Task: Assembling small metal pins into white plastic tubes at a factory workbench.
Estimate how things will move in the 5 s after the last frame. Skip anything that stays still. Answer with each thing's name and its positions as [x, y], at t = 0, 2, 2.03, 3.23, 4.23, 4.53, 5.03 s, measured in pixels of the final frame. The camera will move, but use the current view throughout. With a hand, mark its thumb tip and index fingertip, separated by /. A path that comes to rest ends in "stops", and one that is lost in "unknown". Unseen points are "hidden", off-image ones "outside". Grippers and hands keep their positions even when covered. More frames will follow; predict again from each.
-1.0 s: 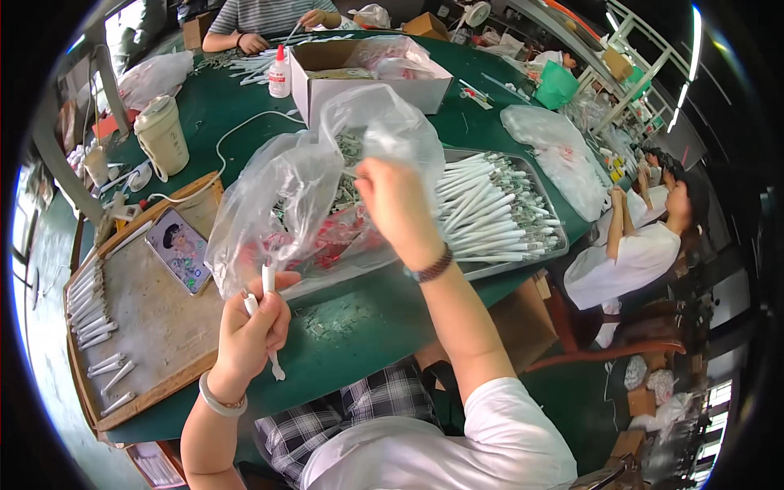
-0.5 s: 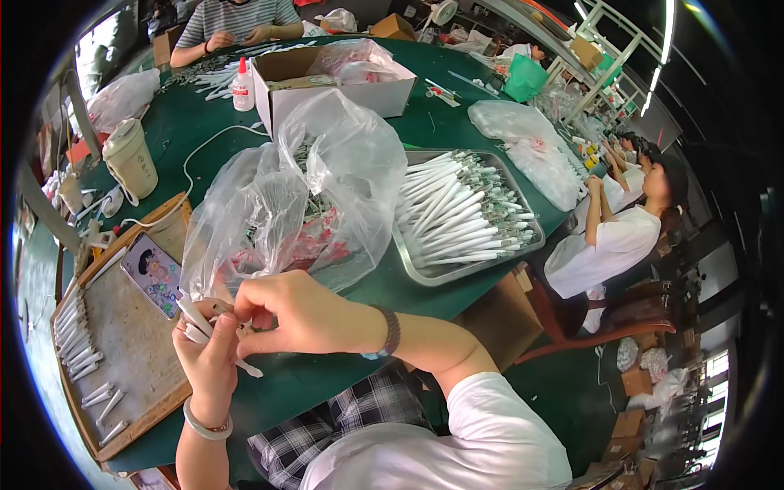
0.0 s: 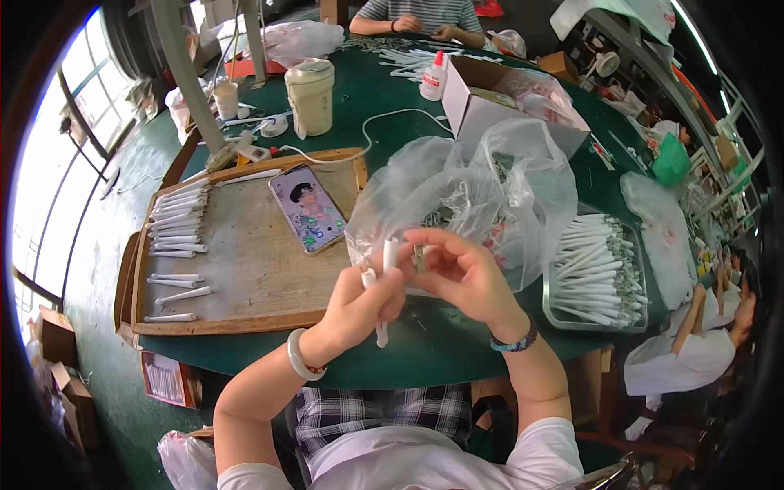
white plastic tube: [388, 272] [410, 275] [411, 274] [382, 276] [395, 279] [414, 285] [422, 282]
small metal pin: [419, 256] [432, 250] [433, 250] [425, 279] [450, 259] stops
left hand: [393, 269]/[410, 251] [401, 276]/[412, 261] [401, 277]/[412, 260] [416, 289]/[415, 282] [409, 282]/[416, 261] [418, 295]/[426, 276] [415, 294]/[429, 273]
right hand: [418, 279]/[413, 240] [445, 269]/[445, 236] [446, 269]/[448, 238] [423, 289]/[427, 273] [447, 272]/[450, 249] [451, 274]/[461, 244] [451, 274]/[457, 246]

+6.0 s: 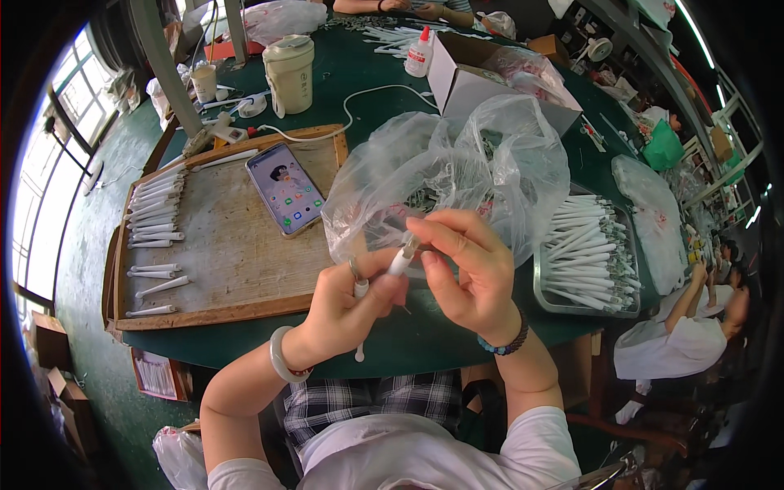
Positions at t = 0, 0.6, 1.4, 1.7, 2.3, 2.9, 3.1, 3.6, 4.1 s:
white plastic tube: [397, 267] [403, 273] [402, 272] [403, 263] [402, 272] [401, 282] [399, 284] [400, 283] [380, 286]
white plastic tube: [360, 300] [362, 301] [362, 302] [362, 297] [364, 303] [363, 310] [361, 310] [360, 311] [351, 332]
small metal pin: [409, 241] [421, 250] [416, 253] [416, 244] [481, 230] [425, 257] [423, 260] [417, 265] [395, 257]
left hand: [392, 279]/[405, 255] [391, 284]/[410, 252] [393, 284]/[408, 243] [394, 281]/[408, 239] [396, 289]/[415, 250] [394, 297]/[412, 252] [393, 297]/[411, 253] [391, 298]/[408, 254] [376, 288]/[378, 218]
right hand: [432, 255]/[416, 222] [432, 263]/[415, 240] [427, 244]/[402, 243] [435, 233]/[412, 231] [522, 214]/[490, 211] [448, 245]/[420, 241] [448, 249]/[420, 244] [435, 257]/[414, 251] [406, 276]/[397, 252]

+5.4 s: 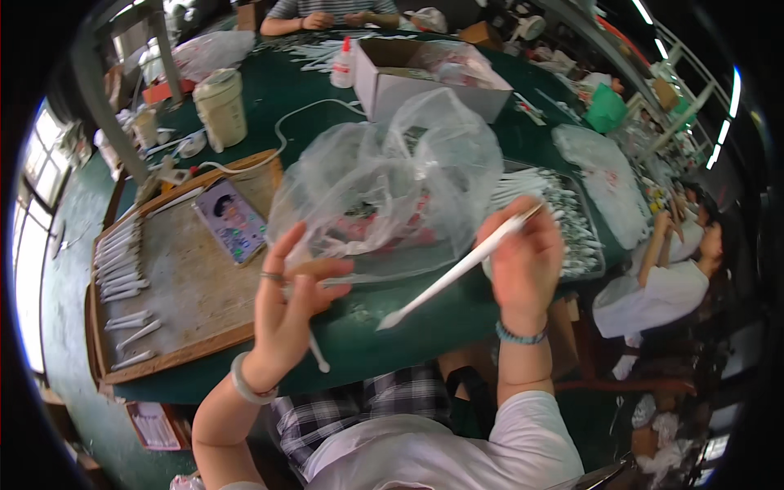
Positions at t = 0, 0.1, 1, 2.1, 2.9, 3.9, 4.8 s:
white plastic tube: [456, 271] [547, 206] hidden hidden hidden hidden hidden
white plastic tube: [307, 336] [314, 338] [317, 270] [330, 303] [323, 306] [346, 275] [354, 283]
small metal pin: [530, 212] [604, 197] hidden hidden hidden hidden hidden
small metal pin: hidden hidden hidden [439, 178] [360, 260] [368, 252] [370, 254]
left hand: [316, 273]/[307, 230] [313, 272]/[319, 242] [293, 230]/[294, 208] [362, 288]/[372, 285] [343, 279]/[359, 265] [345, 283]/[337, 257] [353, 294]/[347, 269]
right hand: [508, 238]/[514, 216] [583, 198]/[597, 184] [368, 206]/[368, 199] [449, 188]/[442, 185] [357, 273]/[350, 263] [365, 264]/[367, 247] [366, 266]/[376, 253]

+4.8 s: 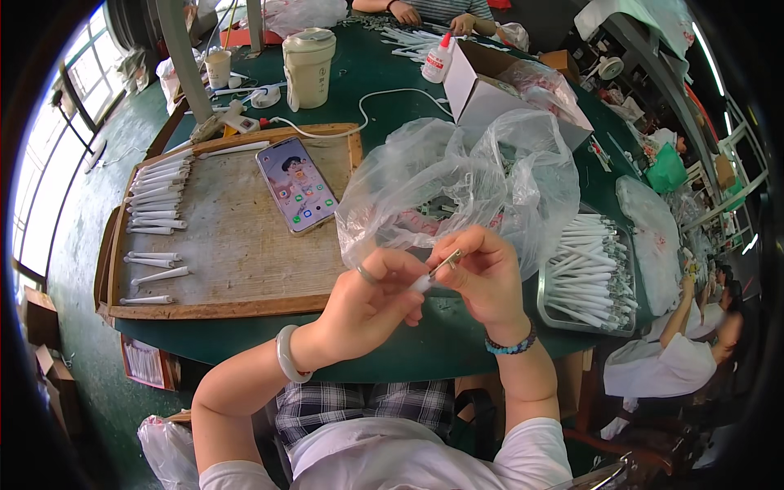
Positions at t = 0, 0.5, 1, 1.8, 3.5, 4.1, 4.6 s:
white plastic tube: [418, 287] [410, 286] [383, 303] [380, 304] [594, 252] [502, 310] [502, 310]
small metal pin: [446, 262] [428, 265] [408, 271] [408, 273] [623, 255] hidden hidden
left hand: [413, 297]/[414, 270] [399, 295]/[415, 247] [389, 293]/[422, 252] [389, 300]/[412, 260] unknown
right hand: [440, 274]/[451, 262] [433, 289]/[433, 263] [419, 282]/[415, 270] [416, 281]/[413, 278] [619, 251]/[630, 247] [604, 276]/[625, 263] [567, 295]/[571, 292]

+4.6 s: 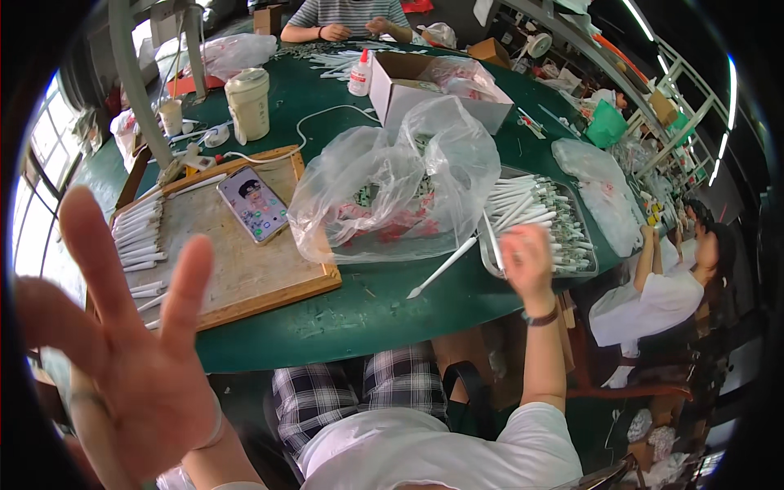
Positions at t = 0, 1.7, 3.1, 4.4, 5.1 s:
bundle of white plastic tubes: [138, 252] [138, 252] [137, 192] [139, 268] [287, 245]
right hand: [508, 245]/[509, 240] [515, 180]/[512, 175] [389, 310]/[362, 286] [405, 321]/[381, 296] [323, 284]/[312, 253]

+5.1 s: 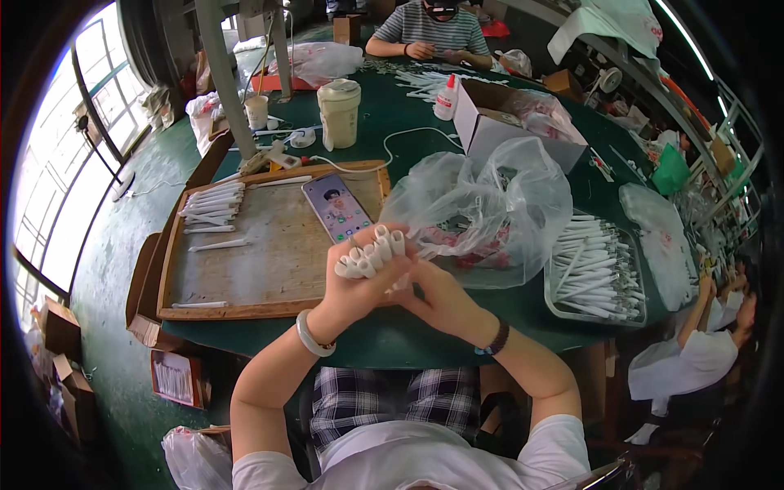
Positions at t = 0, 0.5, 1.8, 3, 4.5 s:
bundle of white plastic tubes: [372, 257] [354, 231] [429, 293] [347, 213] [413, 280]
clear plastic bag of metal pins: [480, 214] [480, 214] [479, 207] [464, 209] [474, 200]
left hand: [403, 263]/[403, 231] [383, 241]/[384, 216] [448, 299]/[458, 278] [343, 182]/[351, 181] [438, 296]/[427, 279]
right hand: [399, 299]/[394, 268] [378, 272]/[380, 256] [478, 227]/[475, 223] [462, 228]/[465, 222] [457, 256]/[463, 245]

